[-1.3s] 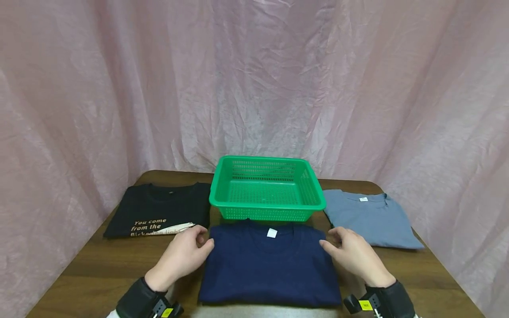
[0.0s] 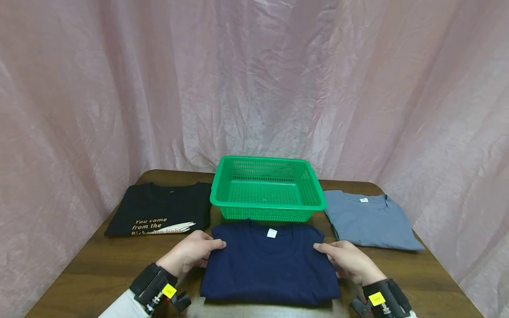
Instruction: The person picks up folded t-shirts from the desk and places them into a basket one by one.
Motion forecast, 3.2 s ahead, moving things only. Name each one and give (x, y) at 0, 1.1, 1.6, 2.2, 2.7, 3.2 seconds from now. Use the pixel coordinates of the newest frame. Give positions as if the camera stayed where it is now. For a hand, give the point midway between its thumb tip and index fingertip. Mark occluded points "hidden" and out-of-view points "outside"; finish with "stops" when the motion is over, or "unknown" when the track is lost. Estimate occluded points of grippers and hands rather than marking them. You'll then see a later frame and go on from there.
navy blue folded t-shirt: (270, 263) (273, 265) (275, 267) (275, 264) (275, 252) (276, 232)
left hand: (223, 249) (223, 248) (220, 248) (216, 241) (215, 229) (215, 213)
right hand: (317, 252) (318, 249) (325, 247) (326, 244) (330, 232) (326, 218)

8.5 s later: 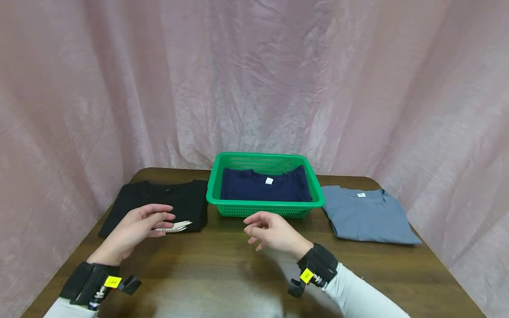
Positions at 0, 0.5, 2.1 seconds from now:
left hand: (168, 210) (128, 210) (113, 215)
right hand: (243, 227) (226, 233) (197, 222)

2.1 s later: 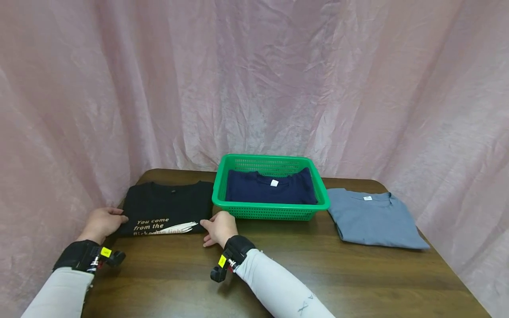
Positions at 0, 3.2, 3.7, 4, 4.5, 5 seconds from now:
black printed folded t-shirt: (165, 208) (151, 253) (149, 252) (146, 248) (139, 242) (145, 233)
left hand: (121, 215) (119, 242) unknown
right hand: (202, 224) (192, 242) (201, 234) (196, 231) (189, 223) (198, 212)

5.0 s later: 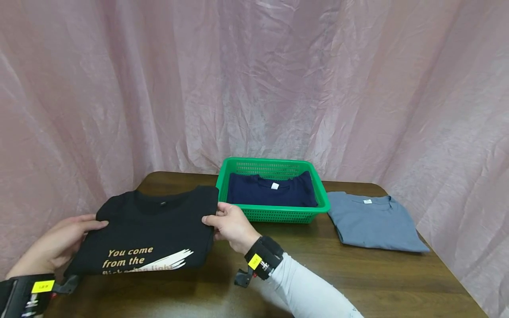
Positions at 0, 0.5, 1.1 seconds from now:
black printed folded t-shirt: (152, 231) (169, 223) (193, 220)
right hand: (200, 214) (217, 207) (237, 203)

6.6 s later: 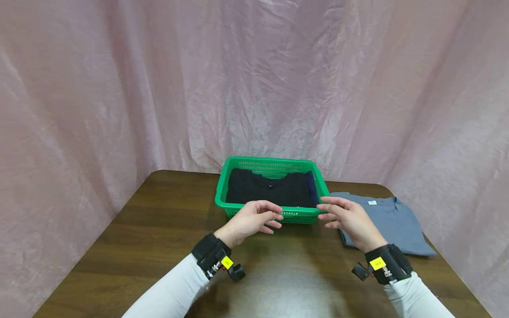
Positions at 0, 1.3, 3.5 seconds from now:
left hand: (277, 213) (321, 247) (348, 245)
right hand: (320, 200) (386, 211) (410, 240)

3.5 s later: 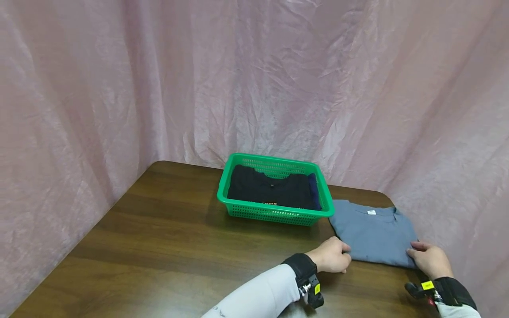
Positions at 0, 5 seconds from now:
gray-blue folded t-shirt: (376, 234) (416, 259)
left hand: (347, 251) (363, 234)

